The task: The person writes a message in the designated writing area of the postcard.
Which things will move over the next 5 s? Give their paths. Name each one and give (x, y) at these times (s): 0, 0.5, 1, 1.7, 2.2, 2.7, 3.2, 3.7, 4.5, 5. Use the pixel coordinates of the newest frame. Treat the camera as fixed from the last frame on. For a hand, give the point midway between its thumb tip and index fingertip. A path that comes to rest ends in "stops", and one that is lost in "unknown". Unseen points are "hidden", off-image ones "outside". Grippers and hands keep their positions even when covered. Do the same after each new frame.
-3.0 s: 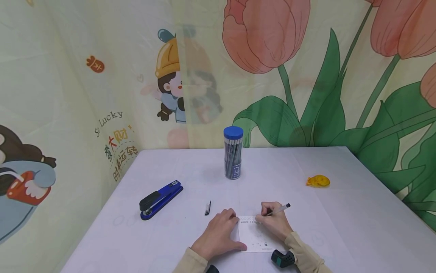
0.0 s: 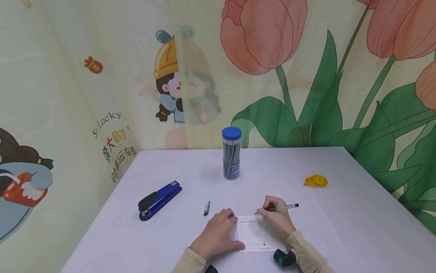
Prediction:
clear pen with black grip: (277, 209) (280, 210) (283, 210) (287, 210) stops
clear pen cap with black clip: (206, 209) (206, 209) (206, 209) (207, 208) (207, 207) (207, 207) (209, 208) (211, 205) (229, 209) (234, 209)
left hand: (240, 235) (239, 231) (230, 221) (213, 211) (205, 211) (204, 214) (204, 212) (207, 209) (225, 209) (229, 210)
right hand: (261, 213) (262, 212) (265, 212) (268, 211) stops

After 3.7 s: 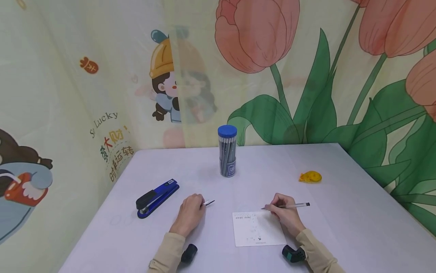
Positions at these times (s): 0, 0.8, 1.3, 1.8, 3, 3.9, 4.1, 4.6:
clear pen with black grip: (285, 206) (286, 206) (284, 206) (278, 207) (273, 211) (271, 211) (271, 212) (267, 209)
clear pen cap with black clip: (208, 202) (225, 206) (230, 205) (238, 209) (248, 213) (247, 213) (247, 214) (245, 211)
left hand: (203, 206) (221, 206) (225, 207) (233, 210) (243, 214) (245, 215) (244, 215) (241, 212)
right hand: (268, 207) (266, 206) (266, 205) (261, 207) (254, 210) stops

